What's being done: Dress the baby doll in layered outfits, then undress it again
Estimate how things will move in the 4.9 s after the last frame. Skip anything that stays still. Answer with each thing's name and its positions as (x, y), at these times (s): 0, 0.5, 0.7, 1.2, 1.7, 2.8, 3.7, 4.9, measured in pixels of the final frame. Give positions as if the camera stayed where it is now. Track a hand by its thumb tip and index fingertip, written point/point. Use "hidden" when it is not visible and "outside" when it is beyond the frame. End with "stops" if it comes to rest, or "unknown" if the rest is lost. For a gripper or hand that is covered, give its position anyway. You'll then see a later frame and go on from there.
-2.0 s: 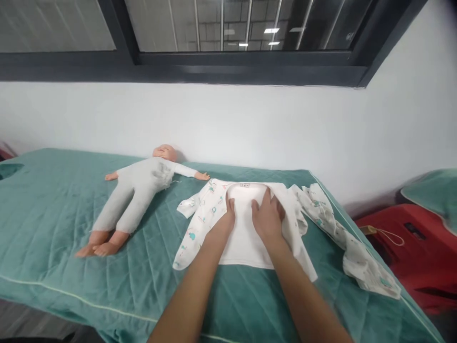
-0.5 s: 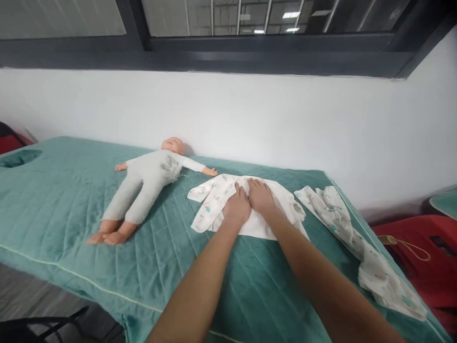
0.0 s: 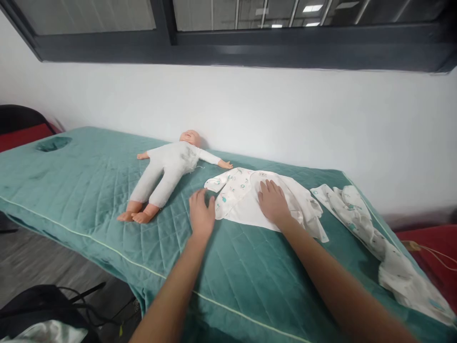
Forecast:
left hand: (213, 198)/(211, 190) (211, 186)/(208, 183) (203, 179)/(205, 177) (201, 169)/(204, 163) (201, 173)/(204, 166) (228, 216)/(241, 206) (253, 218)/(252, 218) (230, 213)/(235, 204)
right hand: (261, 192)/(261, 183) (243, 184)/(248, 179) (250, 184)/(251, 176) (253, 182)/(254, 175) (254, 181)/(253, 174) (253, 183)/(255, 178) (255, 182)/(258, 179) (238, 181)/(238, 176)

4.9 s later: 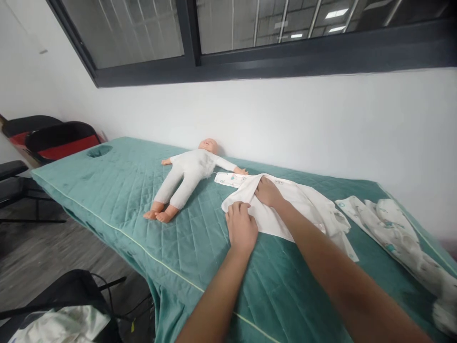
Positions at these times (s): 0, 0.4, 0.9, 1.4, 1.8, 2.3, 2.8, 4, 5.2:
white patterned baby shirt: (277, 208) (279, 205) (285, 207) (274, 200) (273, 197) (275, 196) (271, 198) (270, 199) (279, 202)
left hand: (245, 218)/(251, 209) (246, 213)/(249, 208) (248, 213)/(254, 209) (283, 222)/(285, 214) (302, 217)/(300, 211) (303, 225)/(299, 216) (300, 221)/(297, 224) (300, 219)/(297, 215) (317, 208)/(320, 207)
right hand: (255, 187)/(254, 182) (252, 235)/(242, 219) (327, 207)/(333, 210) (317, 193)/(314, 199) (328, 206)/(336, 208) (351, 193)/(345, 189) (355, 207)/(351, 196) unknown

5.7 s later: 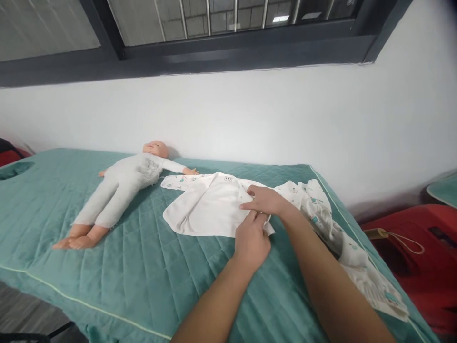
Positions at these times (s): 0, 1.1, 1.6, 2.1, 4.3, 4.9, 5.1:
white patterned baby shirt: (220, 205) (219, 204) (221, 205) (221, 205) (194, 207) (194, 207) (194, 217)
baby doll: (129, 175) (129, 175) (129, 175) (129, 175) (163, 174) (230, 199) (230, 202)
left hand: (259, 231)/(271, 215) (252, 219)/(251, 213) (269, 239)/(281, 238) (266, 231)/(256, 216) (134, 176)/(149, 176) (196, 196)/(203, 196) (199, 193)/(201, 189)
right hand: (242, 206)/(248, 198) (257, 180)/(255, 182) unknown

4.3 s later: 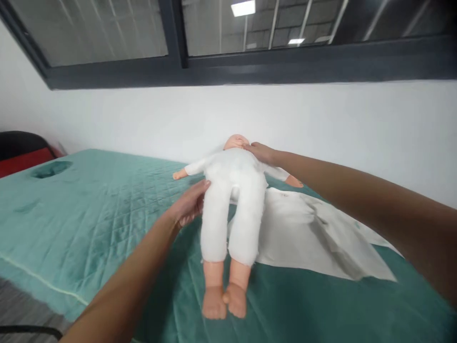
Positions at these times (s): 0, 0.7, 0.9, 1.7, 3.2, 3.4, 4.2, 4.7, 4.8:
white patterned baby shirt: (289, 227) (289, 227) (269, 235) (273, 228) (262, 237) (263, 229) (280, 209) (275, 216) (275, 216)
baby doll: (234, 183) (307, 217) (308, 221) (326, 229) (307, 219) (308, 218) (312, 214) (311, 223) (311, 223)
left hand: (211, 183)/(219, 184) (285, 212)/(283, 212) (266, 207)/(267, 202) (239, 194)/(240, 197) (268, 191)/(265, 198) (281, 182)/(280, 187) (344, 227)/(346, 222) (243, 211)/(232, 196) (241, 208)/(229, 194)

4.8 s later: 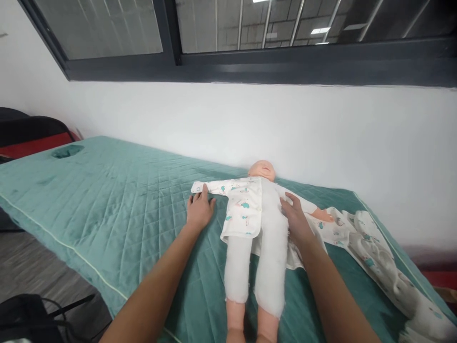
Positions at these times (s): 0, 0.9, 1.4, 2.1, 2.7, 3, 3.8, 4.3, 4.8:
white patterned baby shirt: (243, 210) (243, 209) (243, 209) (232, 201) (298, 229) (302, 228) (297, 209) (247, 206) (257, 207)
baby doll: (261, 217) (261, 217) (261, 217) (254, 203) (252, 203) (251, 202) (255, 209) (257, 214) (257, 214)
left hand: (213, 200)/(206, 186) (226, 238)/(234, 227) (233, 235)/(238, 228) (314, 210)/(314, 206) (311, 201)/(314, 199) (305, 205)/(306, 205) unknown

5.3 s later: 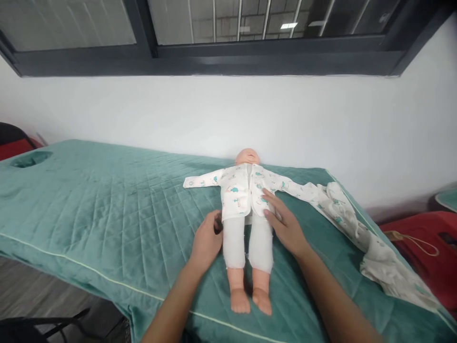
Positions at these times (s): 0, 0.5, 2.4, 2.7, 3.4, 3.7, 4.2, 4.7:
left hand: (223, 228)/(224, 215) (217, 221)/(220, 217) (208, 167)/(212, 167) (192, 170)/(193, 169) (188, 171)/(189, 168) (185, 173)/(180, 167) (208, 173)/(206, 170) (205, 182)/(201, 175)
right hand: (267, 211)/(262, 196) (276, 219)/(274, 214) (279, 178)/(272, 177) (298, 179)/(294, 175) (306, 178)/(301, 174) (308, 180)/(316, 175) (289, 180)/(290, 177) (283, 193)/(287, 185)

